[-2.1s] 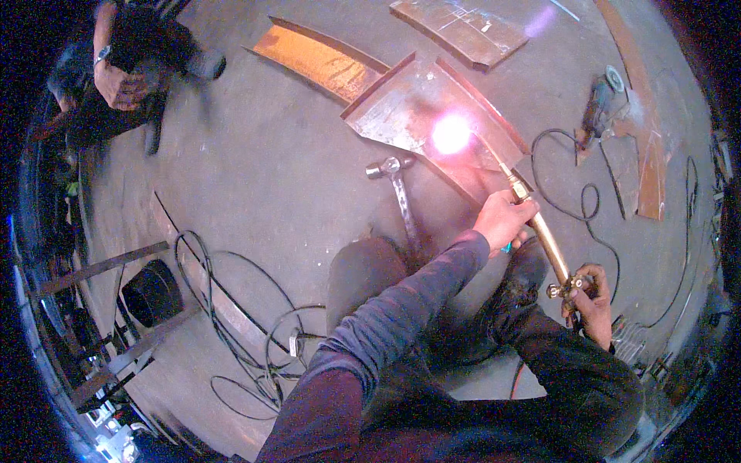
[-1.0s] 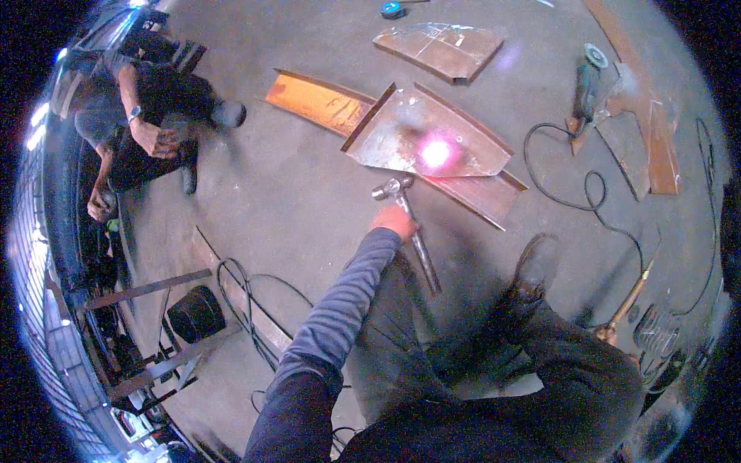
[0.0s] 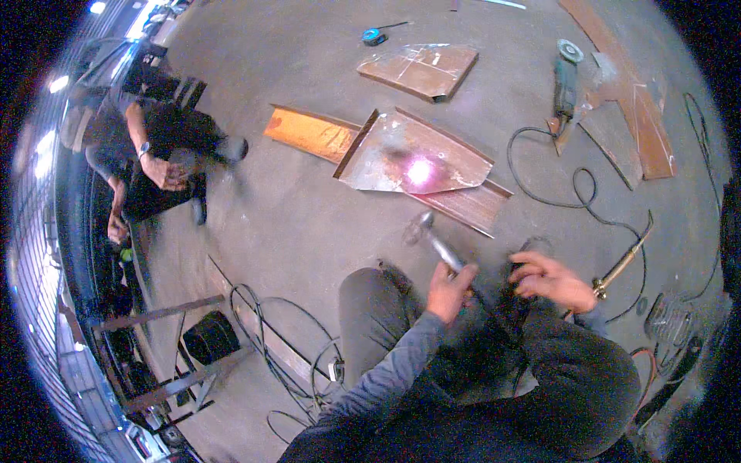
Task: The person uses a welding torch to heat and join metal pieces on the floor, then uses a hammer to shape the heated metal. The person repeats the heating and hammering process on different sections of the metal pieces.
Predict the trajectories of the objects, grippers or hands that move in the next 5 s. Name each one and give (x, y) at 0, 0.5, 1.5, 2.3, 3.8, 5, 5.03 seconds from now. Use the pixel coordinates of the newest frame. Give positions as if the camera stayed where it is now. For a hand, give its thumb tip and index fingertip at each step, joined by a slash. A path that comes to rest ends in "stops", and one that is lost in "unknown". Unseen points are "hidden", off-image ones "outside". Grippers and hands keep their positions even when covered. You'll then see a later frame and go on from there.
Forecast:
steel ball-peen hammer: (449, 257) (532, 179) (479, 197) (454, 166) (455, 160) (511, 170) (517, 166)
flanged steel plate with glowing spot: (409, 157) (412, 160) (422, 175) (420, 182) (416, 180) stops
left hand: (474, 262)/(467, 268) (357, 156)/(340, 154) (371, 199)/(366, 206) (374, 203)/(369, 207) (376, 204)/(372, 206) (377, 193)/(379, 190) (379, 188)/(382, 187)
right hand: (528, 284)/(519, 265) (524, 236)/(530, 231) (486, 230)/(481, 215) (467, 189)/(468, 157) (468, 177)/(465, 149) (513, 183)/(514, 165) (520, 179)/(520, 162)

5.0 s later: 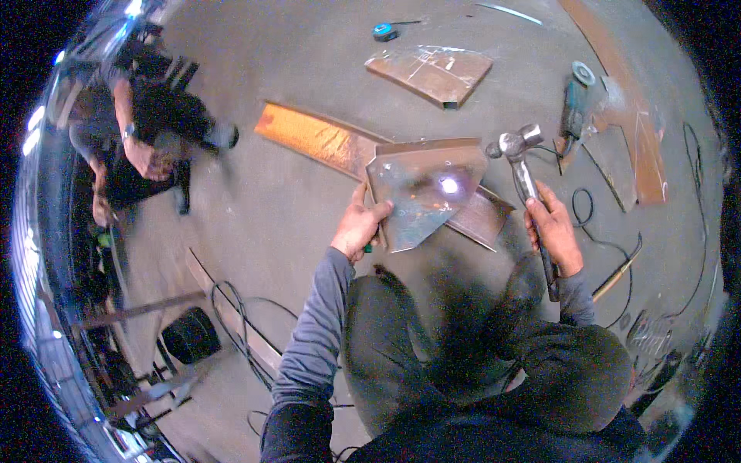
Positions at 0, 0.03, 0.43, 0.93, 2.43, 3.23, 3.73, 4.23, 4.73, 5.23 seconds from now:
brass welding torch: (615, 274) (615, 274) (615, 274) (615, 274) (615, 274) (615, 274) (628, 270) (650, 194) (548, 112) (560, 110)
steel ball-peen hammer: (528, 191) (534, 188) (528, 181) (490, 201) (468, 282) stops
flanged steel plate with glowing spot: (421, 189) (425, 184) (417, 166) (391, 170) (367, 152) stops
small green lighter: (367, 248) (372, 241) (389, 271) (363, 267) (355, 263) (427, 236) (435, 229) (444, 220) (562, 228) (504, 170)
left hand: (384, 198)/(384, 194) (387, 194)/(389, 192) (387, 226)/(422, 230) (354, 229)/(377, 222) (354, 240)/(352, 227) (436, 237)/(435, 227) (439, 230)/(440, 227) (454, 217)/(455, 211) (573, 238)/(578, 196) (588, 225)/(587, 199)
right hand: (525, 202)/(525, 183) (533, 200)/(532, 181) (532, 198)/(527, 179) (496, 220)/(490, 194) (537, 269)/(538, 255) (588, 277)/(596, 274) (610, 271)/(614, 267) (670, 252)/(659, 230) (592, 219)/(591, 191) (599, 205)/(593, 189)

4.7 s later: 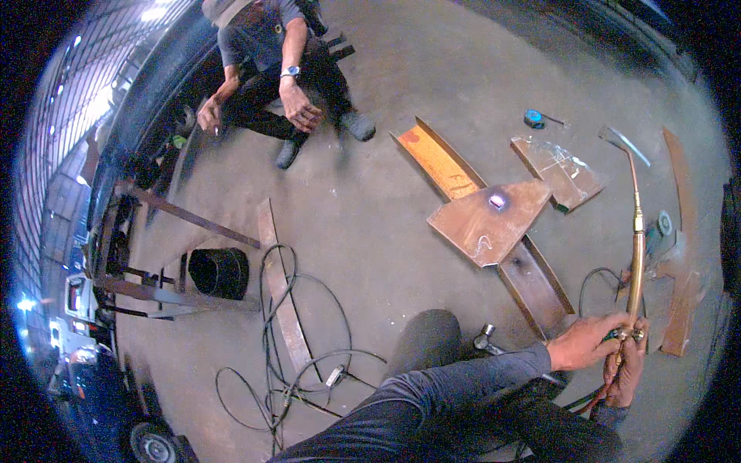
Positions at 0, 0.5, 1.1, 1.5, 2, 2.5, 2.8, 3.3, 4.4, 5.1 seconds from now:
brass welding torch: (638, 252) (643, 255) (637, 267) (625, 267) (642, 265) (654, 269) stops
small green lighter: (610, 336) (592, 280) (563, 222) (566, 165) (602, 245) (621, 334) (622, 334) (620, 336) (613, 334) (519, 274)
left hand: (615, 345)/(630, 317) (625, 342)/(632, 324) (566, 232)/(571, 217) (571, 170)/(564, 161) (601, 267)/(597, 255) (629, 343)/(631, 328) (629, 343)/(633, 328) (624, 344)/(628, 328) (626, 342)/(626, 329) (537, 276)/(527, 268)
right hand: (630, 337)/(636, 319) (638, 331)/(638, 319) (622, 347)/(633, 335) (619, 353)/(629, 338) (645, 346)/(641, 336) (654, 342)/(647, 334) (652, 344)/(642, 335) (649, 353)/(637, 335) (647, 340)/(639, 334) (648, 339)/(641, 332)

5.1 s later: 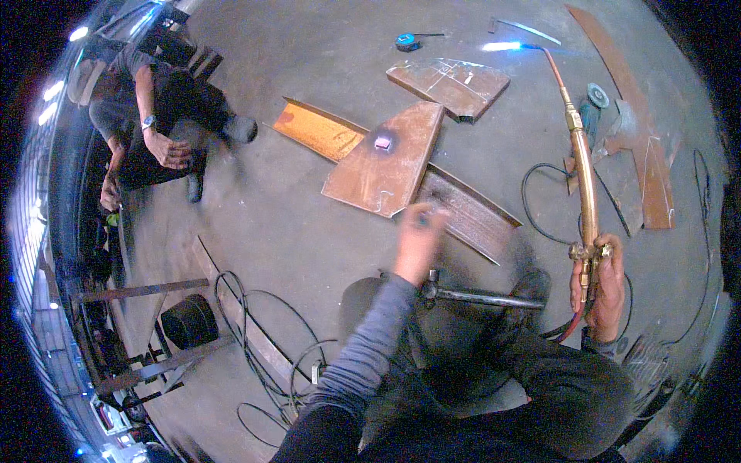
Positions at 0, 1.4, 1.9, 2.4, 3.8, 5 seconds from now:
brass welding torch: (582, 160) (558, 171) (524, 222) (527, 225) (516, 234) (522, 242)
small green lighter: (423, 220) (433, 217) (540, 292) (538, 294) (499, 230) (504, 234)
left hand: (443, 214)/(431, 209) (454, 214)/(448, 206) (559, 300)/(558, 297) (557, 305)/(553, 304) (521, 226)/(517, 234) (524, 234)/(521, 241)
right hand: (607, 251)/(596, 241) (585, 274)/(594, 246) (567, 297)/(567, 287) (565, 301)/(564, 291) (556, 300)/(554, 291) (559, 306)/(557, 297)

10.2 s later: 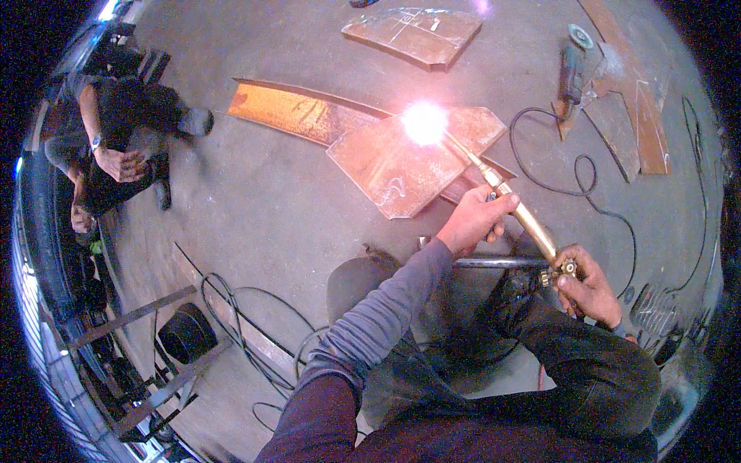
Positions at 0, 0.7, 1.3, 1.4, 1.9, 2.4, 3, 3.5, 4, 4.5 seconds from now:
brass welding torch: (515, 205) (510, 202) (631, 181) (632, 184) (631, 234) (639, 241) (639, 241) hidden hidden hidden
steel ball-peen hammer: (474, 262) (474, 262) (474, 262) (474, 262) (474, 262) (478, 266) (505, 247) (265, 232) (260, 250) (244, 240)
flanged steel plate with glowing spot: (410, 155) (410, 155) (410, 155) (410, 155) (399, 160) (405, 126) (240, 187) (255, 226) (251, 240) (252, 246)
small green lighter: (491, 197) (485, 193) (585, 240) (577, 235) (349, 226) (376, 164) (227, 240) hidden hidden hidden
left hand: (516, 196)/(512, 207) (509, 194)/(508, 205) (587, 250)/(579, 235) (585, 243)/(579, 228) (355, 184)/(356, 197) (363, 122)/(368, 122) (213, 198)/(220, 186) (213, 221)/(212, 223) (214, 239)/(221, 249) (217, 245)/(223, 254)
right hand: (558, 280)/(559, 266) (554, 277)/(554, 262) (618, 253)/(620, 237) (626, 254)/(628, 240) (615, 251)/(616, 246) (500, 264)/(496, 242) (523, 266)/(520, 248) (338, 221)/(339, 190) (301, 235)/(303, 215) (291, 230)/(292, 208)

